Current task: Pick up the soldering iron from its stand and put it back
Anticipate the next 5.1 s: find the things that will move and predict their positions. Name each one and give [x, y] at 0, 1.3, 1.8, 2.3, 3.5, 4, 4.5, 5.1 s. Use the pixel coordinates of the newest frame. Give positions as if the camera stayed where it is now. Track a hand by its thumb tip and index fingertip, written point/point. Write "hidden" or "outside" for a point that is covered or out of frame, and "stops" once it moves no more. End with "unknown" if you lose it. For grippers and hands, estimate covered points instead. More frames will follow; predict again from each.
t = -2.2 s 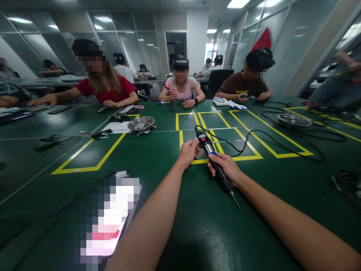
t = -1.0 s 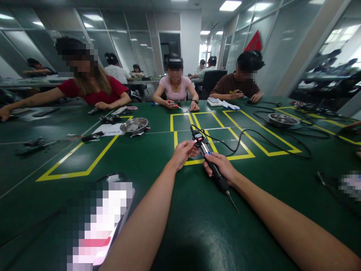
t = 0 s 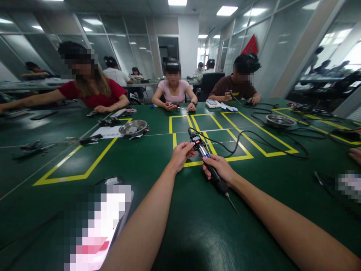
black corded electric screwdriver (soldering-iron-like tool): [210, 163] [210, 163] [229, 155] [282, 140] [203, 153] [205, 161] stops
left hand: [193, 145]/[193, 148] [193, 146]/[192, 148] [195, 147]/[192, 146] [195, 148]/[194, 147] [183, 140]/[186, 144] [190, 142]/[191, 148] stops
right hand: [205, 159]/[203, 162] [206, 159]/[205, 162] [222, 150]/[223, 152] [281, 144]/[282, 145] [197, 148]/[198, 150] [201, 156]/[200, 159] [204, 155]/[203, 160] [204, 156]/[203, 160]

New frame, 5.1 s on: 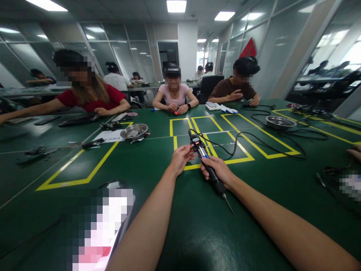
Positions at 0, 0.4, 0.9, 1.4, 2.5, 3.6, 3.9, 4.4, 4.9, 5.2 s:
black corded electric screwdriver (soldering-iron-like tool): [208, 163] [207, 163] [213, 163] [271, 145] [245, 144] [213, 159] [208, 158] [208, 157] [210, 165] [210, 165]
left hand: [191, 147]/[191, 148] [192, 146]/[192, 149] [198, 148]/[197, 150] [197, 151]/[195, 149] [195, 150]/[195, 149] [207, 139]/[204, 144] [199, 139]/[197, 144] [201, 139]/[197, 142] [197, 146]/[195, 149] [193, 149]/[192, 151]
right hand: [204, 158]/[203, 162] [204, 160]/[202, 163] [208, 160]/[208, 161] [262, 146]/[267, 148] [236, 142]/[239, 144] [212, 153]/[209, 154] [207, 154]/[201, 150] [205, 152]/[203, 153] [207, 160]/[207, 164] [206, 161]/[204, 162]

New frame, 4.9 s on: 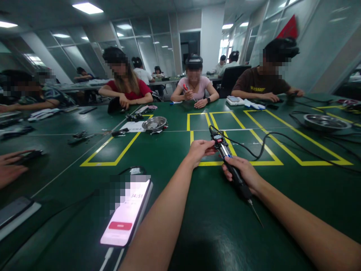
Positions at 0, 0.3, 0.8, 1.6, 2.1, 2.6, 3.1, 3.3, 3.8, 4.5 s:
black corded electric screwdriver (soldering-iron-like tool): [230, 164] [229, 164] [231, 164] [231, 163] [315, 149] [327, 151] [251, 152] [228, 155] [228, 161] [229, 162]
left hand: [216, 142]/[214, 145] [211, 145]/[210, 146] [210, 146]/[212, 146] [214, 146]/[212, 148] [215, 150]/[213, 147] [215, 148]/[212, 148] [211, 144]/[213, 148] [205, 139]/[208, 144] [210, 143]/[211, 148] [210, 144]/[211, 146]
right hand: [227, 158]/[227, 163] [227, 159]/[223, 160] [228, 159]/[225, 161] [227, 160]/[225, 163] [302, 151]/[311, 155] [326, 156]/[329, 155] [245, 145]/[247, 147] [223, 149]/[224, 152] [224, 157]/[222, 160] [226, 158]/[223, 159]

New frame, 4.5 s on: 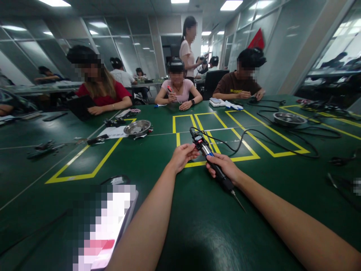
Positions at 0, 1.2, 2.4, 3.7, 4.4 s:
black corded electric screwdriver (soldering-iron-like tool): [213, 160] [212, 160] [213, 161] [287, 142] [279, 143]
left hand: [195, 145]/[196, 147] [194, 146]/[195, 147] [194, 146]/[195, 148] [199, 149]/[197, 147] [199, 150]/[197, 148]
right hand: [209, 157]/[207, 159] [209, 157]/[208, 160] [209, 158]/[209, 161] [288, 147]/[290, 144] [268, 145]/[274, 146]

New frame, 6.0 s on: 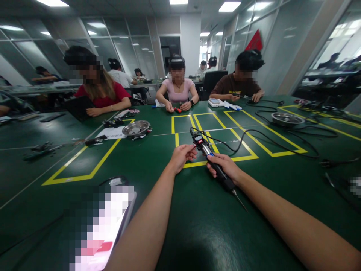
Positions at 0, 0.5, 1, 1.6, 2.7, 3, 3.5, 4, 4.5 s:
black corded electric screwdriver (soldering-iron-like tool): [213, 161] [213, 160] [213, 161] [213, 162] [271, 145] [286, 137] [278, 141] [212, 149] [212, 164]
right hand: [209, 157]/[208, 159] [209, 158]/[207, 159] [209, 158]/[207, 159] [209, 159]/[208, 162] [262, 144]/[269, 147] [285, 146]/[286, 143] [277, 145]/[279, 144] [205, 144]/[207, 147] [208, 162]/[206, 163]

